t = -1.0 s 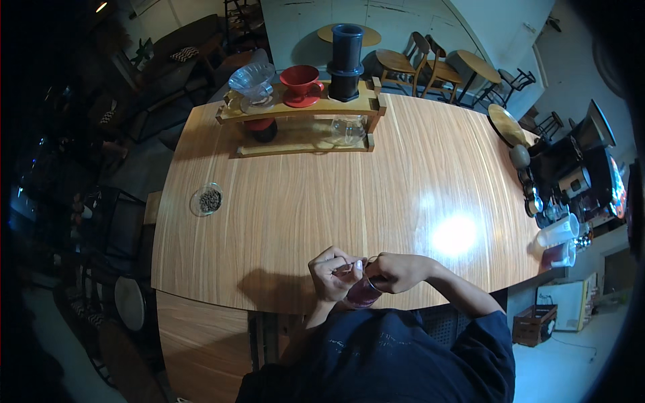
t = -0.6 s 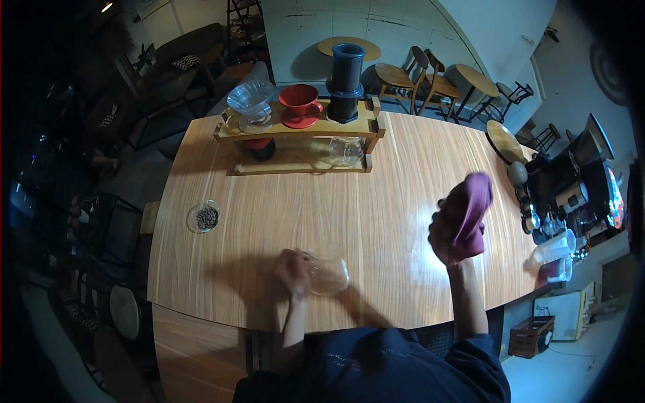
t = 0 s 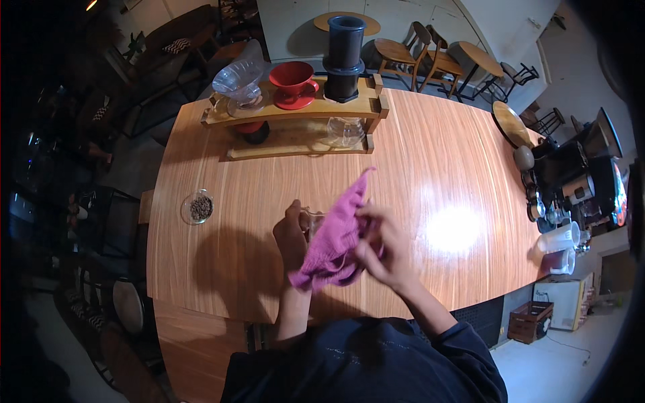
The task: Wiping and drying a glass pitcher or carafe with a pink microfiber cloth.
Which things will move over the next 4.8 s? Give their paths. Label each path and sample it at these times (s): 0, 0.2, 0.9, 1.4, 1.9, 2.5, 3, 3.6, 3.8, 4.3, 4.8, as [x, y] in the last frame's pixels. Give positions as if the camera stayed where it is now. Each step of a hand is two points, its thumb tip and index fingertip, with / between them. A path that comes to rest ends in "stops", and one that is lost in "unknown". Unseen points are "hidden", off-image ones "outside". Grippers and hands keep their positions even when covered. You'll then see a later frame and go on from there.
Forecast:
clear glass carafe: [314, 228] [314, 243] [314, 320] [337, 322] [354, 317] [367, 285] [376, 284] [417, 280] [423, 285] [460, 334] [493, 352]
pink microfiber cloth: [335, 238] [309, 245] [333, 315] [362, 307] [372, 292] [395, 286] [408, 282] [445, 269] [441, 290] [466, 345] [468, 379]
left hand: [295, 204]/[305, 221] [292, 207]/[302, 209] [269, 263]/[286, 270] [290, 286]/[295, 307] [307, 291]/[311, 296] [314, 267]/[327, 279] [316, 261]/[331, 279] [385, 281]/[382, 311] [382, 263]/[372, 298] [450, 286]/[450, 296] [502, 348]/[485, 346]
right hand: [358, 239]/[358, 227] [328, 268]/[326, 243] [346, 325]/[318, 264] [372, 329]/[352, 285] [447, 297]/[360, 252] [449, 295]/[385, 240] [413, 305]/[410, 254] [429, 302]/[442, 257] [453, 290]/[446, 257] [474, 345]/[482, 327] [492, 374]/[494, 349]

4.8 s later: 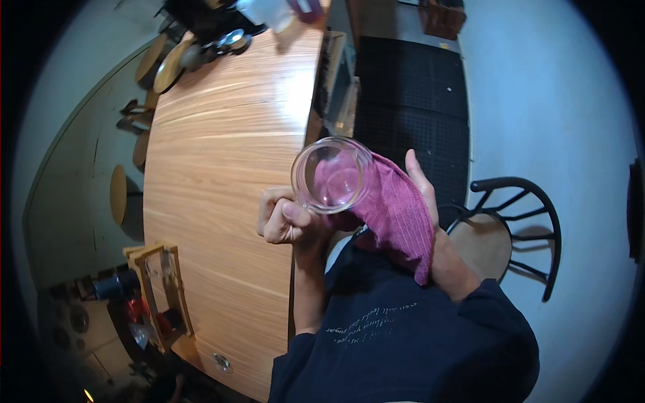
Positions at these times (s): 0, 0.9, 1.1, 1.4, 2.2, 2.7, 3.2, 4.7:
clear glass carafe: [332, 176] [361, 216] [349, 233] [324, 239] [318, 275] [350, 272] [382, 279] [247, 226]
pink microfiber cloth: [388, 207] [409, 231] [394, 254] [429, 256] [328, 273] [345, 286] [382, 300] [331, 235]
left hand: [286, 196]/[304, 201] [313, 262]/[306, 251] [293, 269]/[290, 261] [293, 266]/[293, 265] [346, 300]/[325, 313] [357, 305]/[345, 310] [373, 312]/[370, 314] [214, 246]/[236, 253]
right hand: [411, 148]/[351, 152] [452, 180]/[380, 174] [432, 197]/[367, 196] [468, 236]/[433, 206] [344, 281]/[316, 274] [380, 320]/[337, 277] [403, 338]/[373, 270] [342, 183]/[307, 203]

